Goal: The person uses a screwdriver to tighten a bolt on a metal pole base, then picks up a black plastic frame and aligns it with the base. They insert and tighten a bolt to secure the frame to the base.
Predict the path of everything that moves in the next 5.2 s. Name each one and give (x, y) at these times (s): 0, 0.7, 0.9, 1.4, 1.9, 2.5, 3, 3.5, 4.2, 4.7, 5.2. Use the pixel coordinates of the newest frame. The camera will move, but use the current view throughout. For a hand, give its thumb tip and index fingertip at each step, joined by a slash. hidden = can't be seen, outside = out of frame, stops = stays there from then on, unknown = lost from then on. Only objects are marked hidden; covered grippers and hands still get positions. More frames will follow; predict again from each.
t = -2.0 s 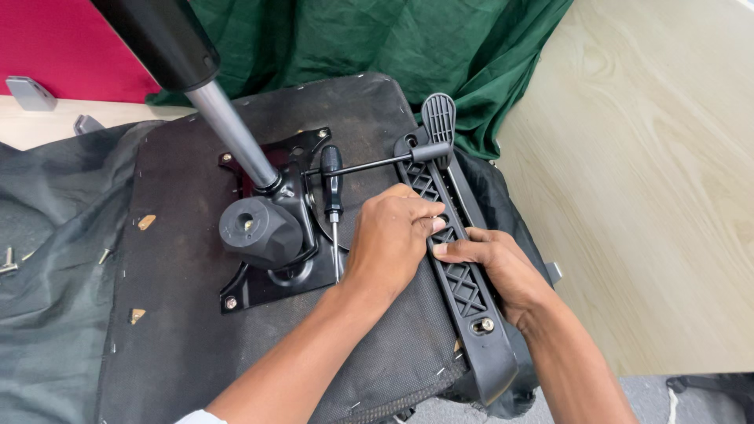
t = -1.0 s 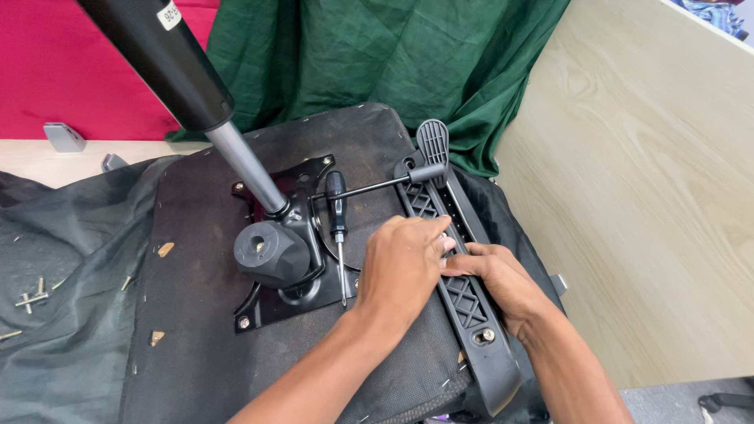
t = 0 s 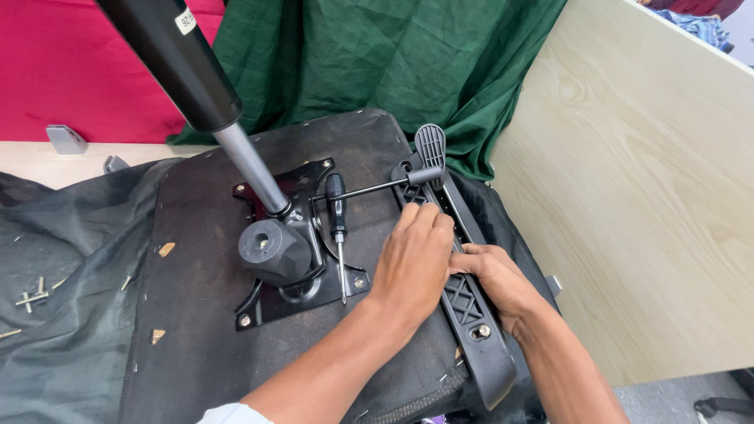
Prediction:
black-handled screwdriver: (338, 231) (338, 231) (338, 231) (338, 231) (338, 231) (338, 231) (338, 231) (338, 231) (335, 186) (382, 220) (410, 145)
left hand: (441, 257)/(444, 232) (440, 244)/(441, 234) (436, 252)/(444, 230) (447, 233)/(430, 234) (438, 244)/(448, 231) (445, 230)/(433, 240) (440, 233)/(452, 201) (440, 240)/(447, 230) (362, 237)/(355, 220) (382, 232)/(371, 248) (433, 159)/(419, 161)

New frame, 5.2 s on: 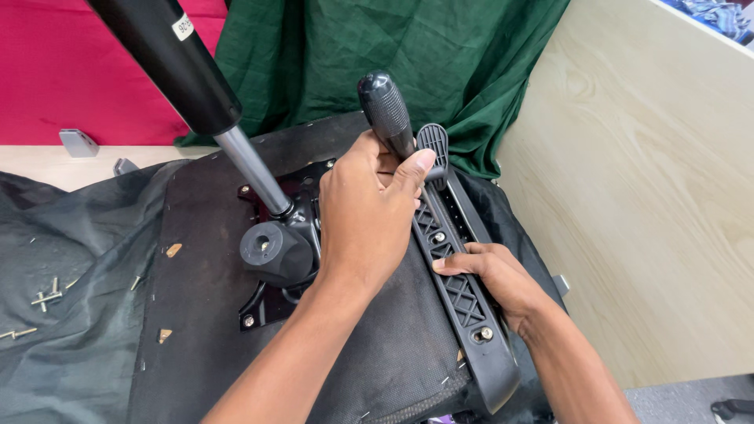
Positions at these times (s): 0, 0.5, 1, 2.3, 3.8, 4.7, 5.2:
black-handled screwdriver: (403, 144) (406, 159) (415, 164) (443, 181) (430, 177) (417, 184) (426, 164)
left hand: (427, 157)/(414, 159) (431, 165)/(420, 170) (435, 163)/(415, 153) (465, 118)/(469, 78) (465, 104)/(423, 52) (412, 134)/(377, 163) (406, 133)/(392, 145)

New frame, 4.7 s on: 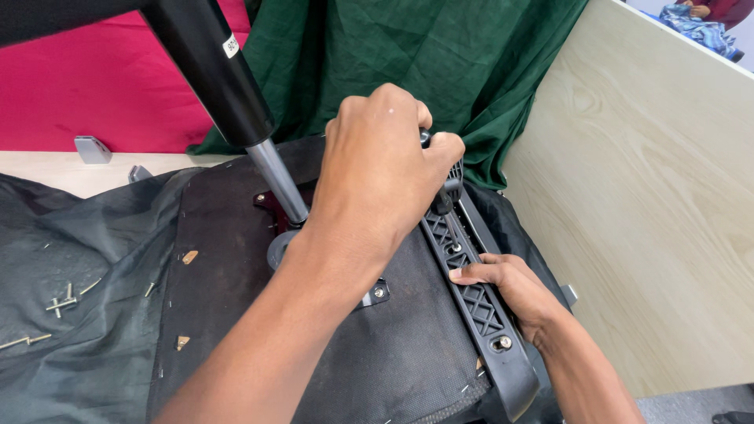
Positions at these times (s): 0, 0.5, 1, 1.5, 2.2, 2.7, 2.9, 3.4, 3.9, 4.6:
black-handled screwdriver: (441, 194) (451, 175) (462, 154) (472, 133) (444, 145) (466, 147) (484, 148) (454, 155) (471, 153) (469, 136)
left hand: (434, 145)/(400, 174) (426, 144)/(412, 155) (464, 170)/(504, 135) (547, 110)/(504, 112) (515, 123)/(480, 107) (510, 143)/(483, 134) (559, 124)/(501, 128) (528, 133)/(465, 133) (524, 133)/(492, 97) (500, 131)/(482, 96)

